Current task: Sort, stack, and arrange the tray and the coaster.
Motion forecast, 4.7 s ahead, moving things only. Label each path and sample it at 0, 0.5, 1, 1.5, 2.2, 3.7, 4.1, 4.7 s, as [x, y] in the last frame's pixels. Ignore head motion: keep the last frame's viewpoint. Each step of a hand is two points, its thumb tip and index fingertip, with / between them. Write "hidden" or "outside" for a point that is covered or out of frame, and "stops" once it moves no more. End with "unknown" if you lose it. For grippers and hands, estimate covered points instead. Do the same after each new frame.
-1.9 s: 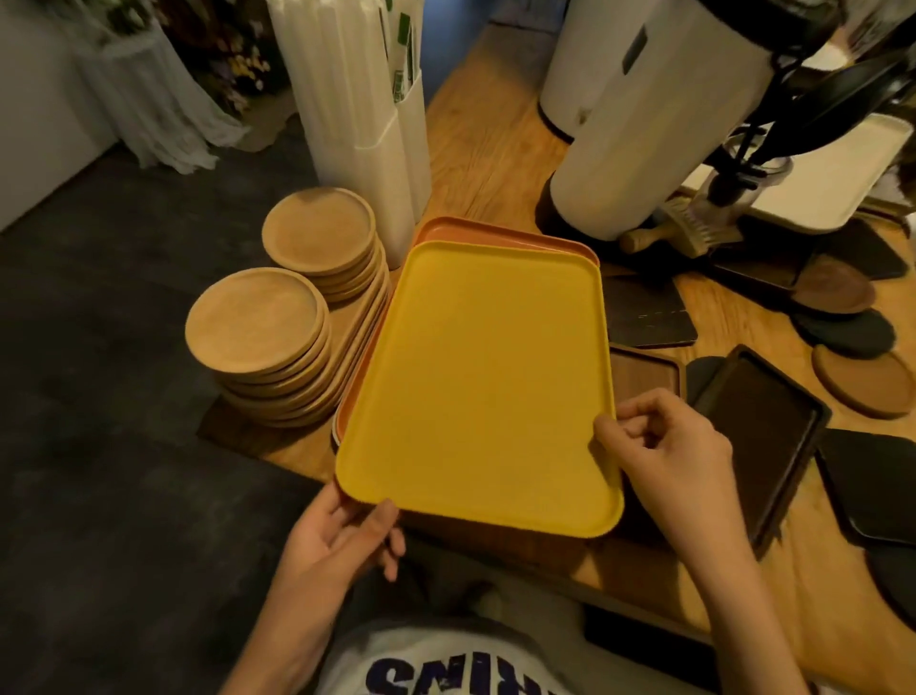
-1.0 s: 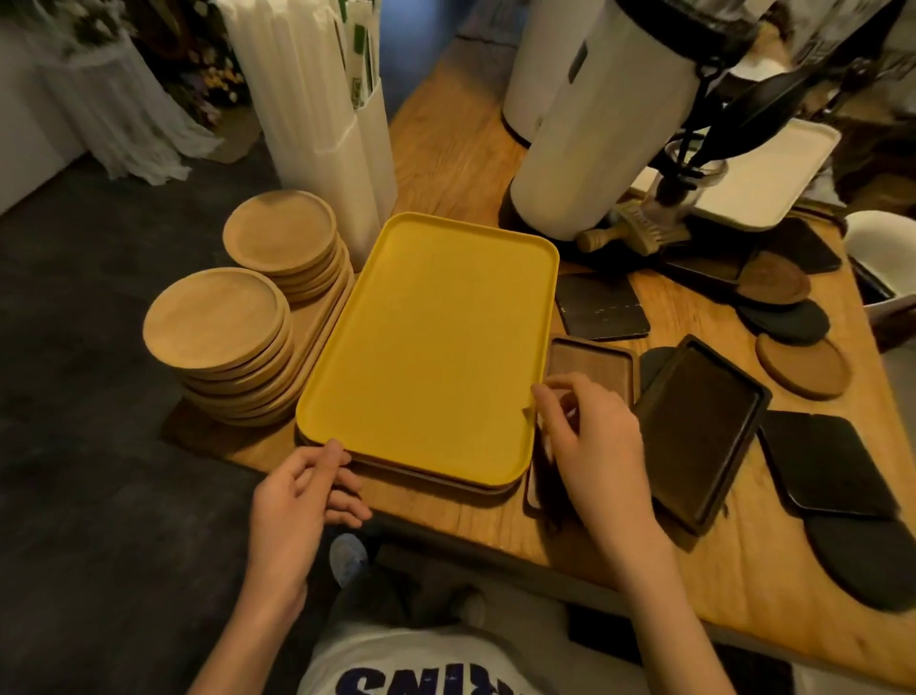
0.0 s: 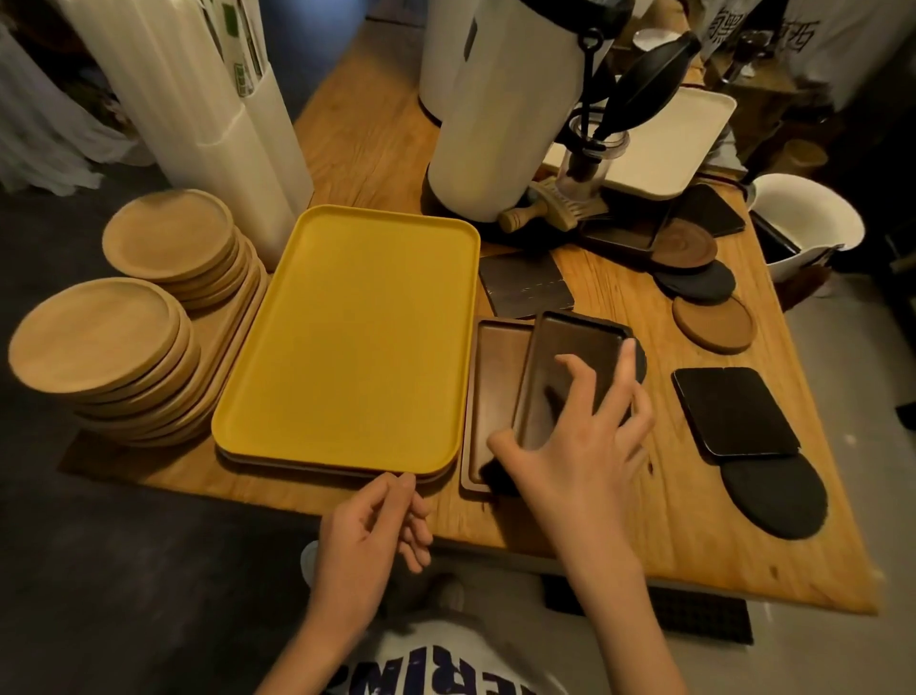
dark rectangular wooden tray: [561, 387] [515, 384] [519, 401] stops
beige plastic tray: [666, 142] [666, 142] [666, 142] [666, 142] [666, 142] [666, 142] [666, 142] [662, 119]
left hand: [410, 480]/[429, 512] [401, 477]/[423, 511] [396, 476]/[416, 508] [399, 481]/[415, 519] [883, 580]/[872, 623] [866, 464]/[900, 504] [784, 242]/[799, 250] [668, 184]/[680, 191]
right hand: [498, 437]/[556, 364] [457, 435]/[511, 364] [529, 405]/[552, 365] [638, 596]/[616, 568] outside [871, 347]/[864, 354] [763, 157]/[755, 176] [701, 135]/[694, 147]

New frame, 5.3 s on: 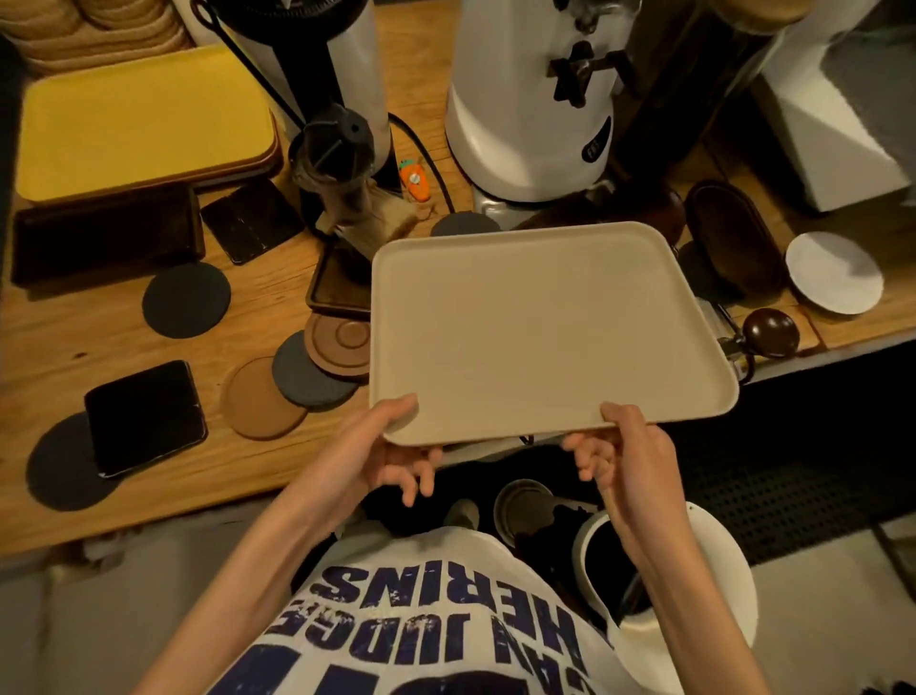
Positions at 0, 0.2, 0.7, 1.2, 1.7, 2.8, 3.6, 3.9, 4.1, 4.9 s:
beige plastic tray: [541, 332] [538, 378] [476, 425] [201, 426] [34, 293] [138, 147] [138, 117] stops
left hand: [418, 396]/[441, 410] [414, 459]/[449, 485] [337, 549]/[381, 561] [11, 608]/[94, 564] outside outside [4, 319]/[10, 337] [4, 318]/[7, 335] [4, 315]/[23, 336] [105, 345]/[115, 365]
right hand: [602, 403]/[571, 431] [605, 445]/[571, 476] [559, 479]/[521, 530] [274, 471]/[246, 543] [121, 344]/[147, 364] [179, 177]/[174, 185] [189, 150]/[184, 177] [189, 156]/[182, 180] [203, 194]/[193, 217] [389, 345]/[384, 334]

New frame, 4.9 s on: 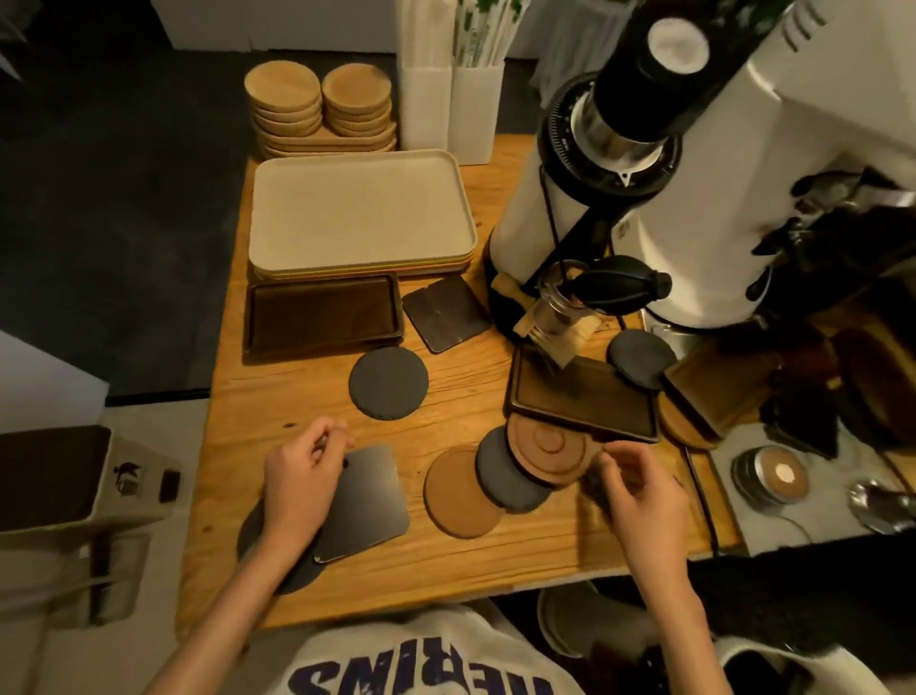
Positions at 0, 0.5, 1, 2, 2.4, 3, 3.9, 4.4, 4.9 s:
dark rectangular wooden tray: [584, 396] [581, 393] [574, 397] [518, 437] [411, 425] [320, 334] [322, 314] [330, 308] [320, 306]
left hand: [339, 426]/[349, 448] [433, 484]/[446, 516] [465, 506]/[481, 533] [464, 473]/[482, 475] [338, 470]/[360, 477] [234, 367]/[240, 356] [263, 338]/[233, 327] [249, 344]/[236, 327] [251, 353]/[230, 337]
right hand: [602, 458]/[602, 449] [618, 451]/[612, 422] [614, 448]/[609, 428] [586, 495]/[580, 454] [482, 485]/[455, 370] [369, 378]/[365, 290] [366, 348]/[361, 265] [373, 351]/[396, 269] [414, 381]/[426, 307]

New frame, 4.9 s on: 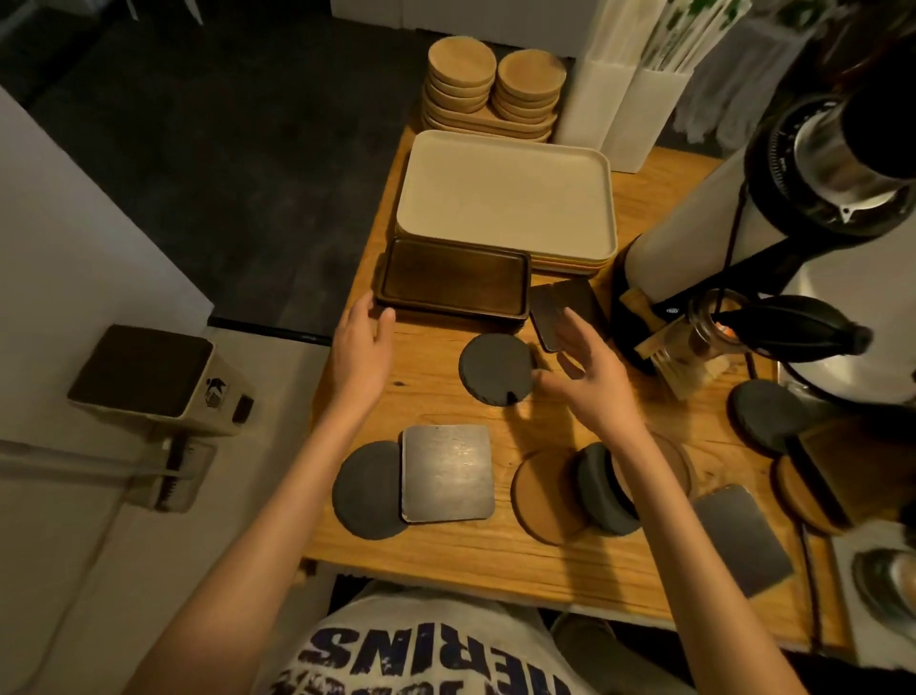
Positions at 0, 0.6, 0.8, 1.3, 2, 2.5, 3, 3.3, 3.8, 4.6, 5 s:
brown rectangular wooden tray: [856, 466] [856, 466] [856, 466] [834, 463] [808, 461] [786, 465] [767, 484] [658, 515] [464, 575] [511, 482] [502, 466]
oval dark wooden tray: outside outside outside outside outside outside outside [807, 479] [557, 511] [532, 461] [511, 446]
left hand: [389, 307]/[370, 288] [675, 450]/[705, 464] [779, 465]/[796, 480] [829, 457]/[812, 477] [793, 446]/[806, 467] [767, 437]/[777, 457] [743, 453]/[747, 467] [647, 470]/[657, 498] [455, 474]/[493, 468] [391, 452]/[436, 449] [392, 425]/[432, 423]
right hand: [533, 374]/[562, 304] [911, 476]/[884, 442] outside outside outside outside outside [832, 572]/[810, 414] [585, 591]/[531, 444] [650, 334]/[614, 314] [630, 378]/[579, 368]

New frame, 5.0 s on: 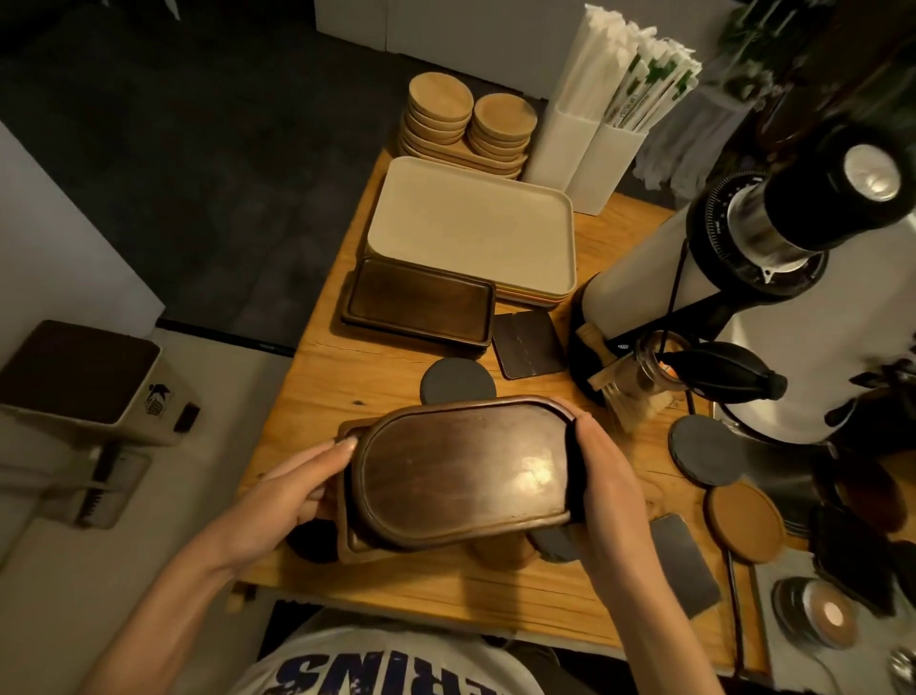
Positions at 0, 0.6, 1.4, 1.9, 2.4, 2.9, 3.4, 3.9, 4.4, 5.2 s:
brown rectangular wooden tray: [455, 490] [414, 412] [427, 311] [424, 311] [420, 315] stops
oval dark wooden tray: [465, 471] [418, 396] [430, 292] [427, 292] [424, 288] stops
black square coaster: [399, 491] [399, 491] [399, 491] [399, 491] [399, 491] [399, 491] [392, 497] [441, 467] [569, 510] [622, 508]
black square coaster: [684, 565] [684, 565] [684, 565] [684, 565] [684, 565] [684, 565] [684, 565] [684, 565] [684, 565] [654, 559]
left hand: [348, 447]/[389, 445] [323, 356]/[330, 338] [366, 247]/[372, 235] [361, 250]/[372, 232] [338, 245]/[345, 234] [277, 370]/[303, 361] [278, 446]/[307, 435] [362, 436]/[392, 431] [567, 461]/[606, 477] [632, 468]/[674, 465]
right hand: [579, 410]/[533, 398] [520, 375]/[483, 407] [509, 288]/[516, 284] [503, 284]/[507, 283] [504, 280]/[502, 280] [478, 480]/[497, 436] [387, 552]/[406, 434] [409, 527]/[473, 429] [587, 603]/[652, 475] [636, 586]/[685, 516]

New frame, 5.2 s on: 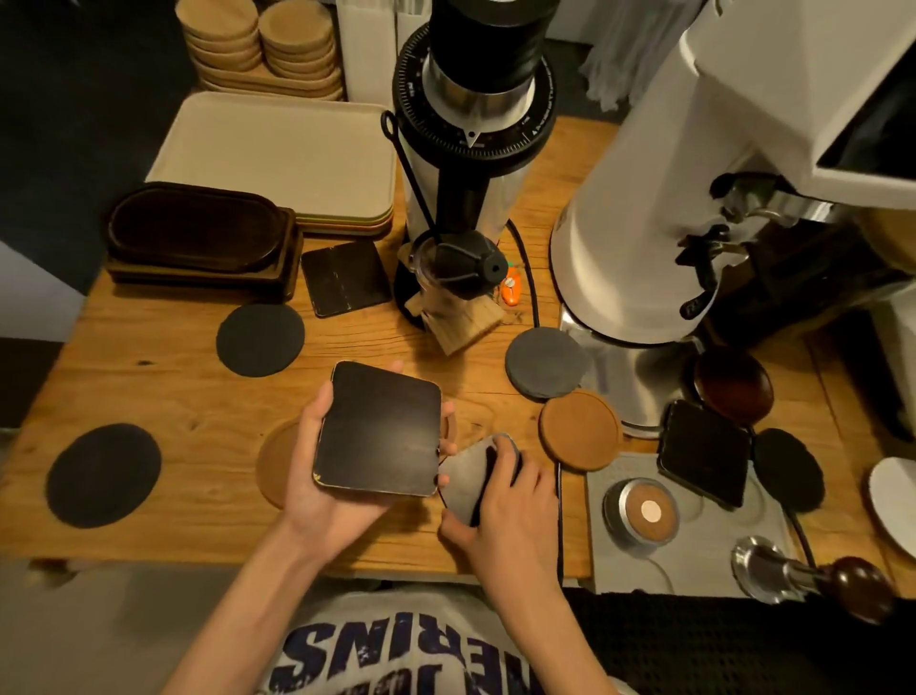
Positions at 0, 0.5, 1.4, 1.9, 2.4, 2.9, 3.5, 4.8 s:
black square coaster: [378, 428] [411, 420] [534, 465] [519, 454] [518, 457] [498, 473] [441, 493] [326, 317]
black square coaster: [472, 480] [560, 480] [531, 460] [516, 451] [516, 453] [498, 469] [443, 488] [336, 315]
black square coaster: [704, 453] [704, 453] [704, 453] [698, 435] [703, 429] [523, 451] [448, 484] [329, 310]
left hand: [357, 383]/[427, 375] [383, 375]/[439, 355] [532, 411]/[565, 407] [514, 395]/[547, 392] [510, 396]/[544, 390] [512, 425]/[519, 394] [427, 462]/[480, 453] [156, 386]/[214, 392]
right hand: [440, 509]/[502, 432] [514, 514]/[594, 441] [639, 406]/[647, 389] [657, 436]/[728, 421] [673, 436]/[735, 398] [496, 476]/[530, 395] [443, 583]/[438, 396] [344, 361]/[309, 260]

